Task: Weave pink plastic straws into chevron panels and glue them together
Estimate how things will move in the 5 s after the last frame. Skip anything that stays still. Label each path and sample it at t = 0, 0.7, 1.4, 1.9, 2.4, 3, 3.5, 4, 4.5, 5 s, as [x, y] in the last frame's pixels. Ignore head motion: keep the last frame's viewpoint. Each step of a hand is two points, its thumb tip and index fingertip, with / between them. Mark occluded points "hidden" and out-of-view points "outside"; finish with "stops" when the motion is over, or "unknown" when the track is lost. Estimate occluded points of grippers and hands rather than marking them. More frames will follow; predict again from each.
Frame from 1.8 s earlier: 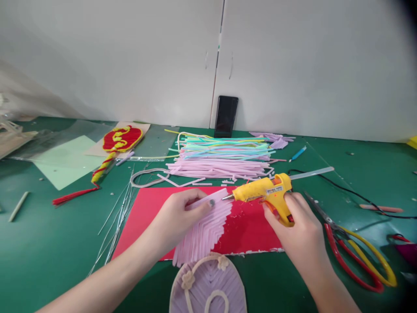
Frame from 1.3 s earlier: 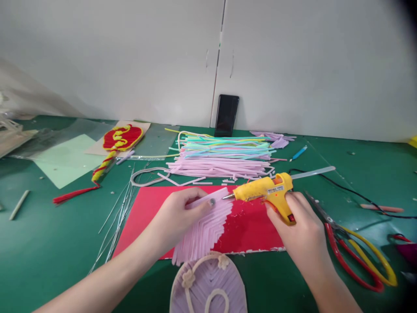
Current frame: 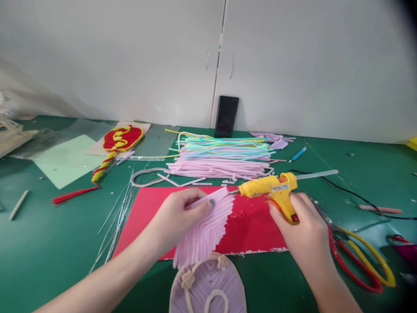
pink chevron straw panel: [206, 227] [214, 238] [221, 249] [221, 252] [221, 253] [219, 258] [222, 249] [221, 249] stops
left hand: [212, 201]/[210, 212] [220, 212]/[217, 223] [230, 222]/[228, 234] [228, 227]/[227, 239] [228, 226]/[228, 237] [228, 232]/[228, 242] [232, 225]/[232, 233] [227, 229]/[231, 234] [226, 232]/[231, 237] [225, 232]/[231, 237]
right hand: [275, 204]/[278, 207] [274, 201]/[274, 198] [253, 218]/[254, 229] [252, 218]/[253, 229] [251, 220]/[250, 228] [253, 227]/[252, 235] [254, 224]/[251, 231] [252, 224]/[249, 232] [252, 226]/[250, 232] [253, 228]/[251, 234]

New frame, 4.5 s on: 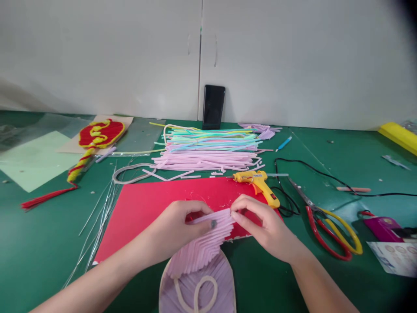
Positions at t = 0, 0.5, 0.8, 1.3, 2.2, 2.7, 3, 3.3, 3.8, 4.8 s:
pink chevron straw panel: [205, 241] [205, 241] [204, 241] [201, 254] [198, 251] [198, 252] [198, 252] [198, 252] [198, 252] [201, 248]
left hand: [210, 222]/[216, 226] [210, 222]/[216, 226] [209, 222]/[216, 226] [211, 235]/[217, 239] [213, 228]/[215, 234] [213, 230]/[216, 235] [212, 230]/[215, 236] [212, 230]/[216, 235] [213, 230]/[216, 235] [214, 226]/[215, 232]
right hand: [236, 214]/[234, 220] [237, 215]/[235, 222] [236, 214]/[235, 221] [236, 229]/[240, 240] [234, 230]/[235, 237] [233, 232]/[233, 239] [233, 233]/[233, 240] [233, 232]/[233, 239] [233, 232]/[234, 240] [233, 223]/[238, 230]

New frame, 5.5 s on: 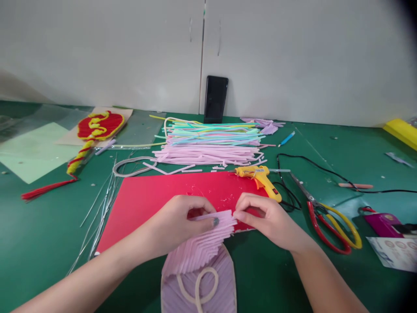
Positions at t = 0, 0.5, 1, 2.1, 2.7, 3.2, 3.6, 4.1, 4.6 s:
pink chevron straw panel: [203, 240] [204, 241] [205, 229] [212, 202] [210, 198] stops
long pink straw: hidden hidden hidden hidden hidden hidden [231, 162] [254, 174] [244, 175]
left hand: [216, 219]/[218, 225] [217, 220]/[219, 227] [217, 209]/[217, 214] [167, 196]/[168, 203] [153, 191]/[165, 211] [178, 213]/[175, 228] [204, 251]/[198, 245] [193, 220]/[199, 212] [210, 213]/[217, 181]
right hand: [236, 214]/[241, 221] [236, 212]/[241, 220] [242, 203]/[238, 214] [223, 199]/[222, 197] [224, 165]/[225, 169] [219, 156]/[215, 157] [247, 164]/[243, 163] [262, 179]/[260, 178] [268, 176]/[269, 177]

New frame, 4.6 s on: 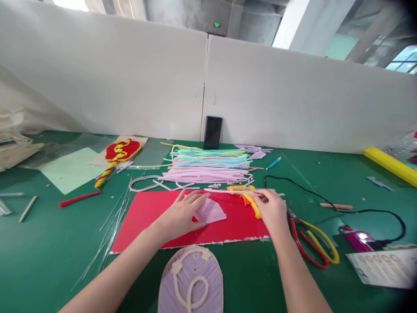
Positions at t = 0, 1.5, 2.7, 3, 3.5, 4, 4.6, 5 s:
pink chevron straw panel: [210, 210] [210, 210] [206, 213] [203, 212] [201, 209] stops
long pink straw: [233, 192] [274, 191] [255, 193] stops
V-shaped pink straw: [171, 190] [175, 189] [218, 218] [211, 222] [206, 227] [209, 231] [201, 219] [193, 212]
left hand: [205, 223]/[211, 196] [167, 186]/[169, 190] [198, 226]/[203, 225] [202, 229]/[205, 229] [202, 229]/[202, 230] [202, 234]/[206, 234] [193, 223]/[198, 223] [187, 214]/[192, 216]
right hand: [254, 193]/[255, 195] [277, 191]/[280, 181] [224, 203]/[224, 209] [218, 211]/[221, 213] [205, 234]/[204, 228] [210, 232]/[207, 236] [234, 208]/[229, 209] unknown

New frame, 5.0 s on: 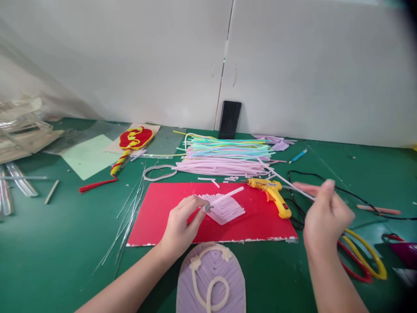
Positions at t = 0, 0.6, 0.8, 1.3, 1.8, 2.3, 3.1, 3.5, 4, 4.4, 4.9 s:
V-shaped pink straw: [210, 205] [219, 215] [221, 217] [226, 224] [220, 214] [221, 215] [223, 213] [228, 213] [231, 215] [247, 203] [220, 234]
left hand: [205, 208]/[210, 210] [215, 217]/[216, 217] [216, 219]/[218, 218] [218, 230]/[225, 230] [213, 217]/[218, 217] [213, 217]/[219, 218] [214, 219]/[221, 219] [213, 216]/[218, 213] [210, 215]/[217, 215] [197, 196]/[200, 200] [220, 222]/[218, 222]

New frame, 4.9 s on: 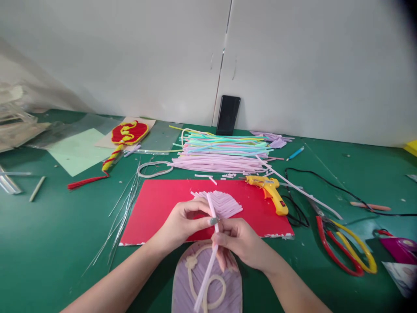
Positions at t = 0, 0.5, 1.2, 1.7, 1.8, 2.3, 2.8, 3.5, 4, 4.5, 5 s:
pink chevron straw panel: [222, 204] [222, 204] [219, 206] [213, 184] [212, 178] [222, 187] [222, 189] [225, 187] [227, 187] [225, 188] [224, 190]
V-shaped pink straw: [217, 233] [215, 235] [251, 195] [246, 196] [241, 199] [233, 204] [232, 204] [235, 204] [236, 203] [235, 206] [233, 208]
left hand: [216, 220]/[215, 221] [205, 205]/[204, 207] [208, 206]/[210, 194] [209, 188]/[201, 185] [209, 182]/[200, 180] [216, 191]/[207, 191] [217, 193]/[211, 186] [213, 205]/[214, 188] [212, 199]/[212, 185] [211, 201]/[211, 186] [209, 203]/[209, 181]
right hand: [213, 235]/[218, 249] [211, 233]/[211, 238] [253, 191]/[250, 189] [246, 195]/[246, 197] [241, 196]/[242, 199] [234, 199]/[236, 203] [231, 201]/[229, 201] [234, 199]/[232, 201] [233, 199]/[232, 202] [236, 199]/[234, 202] [243, 194]/[240, 198]

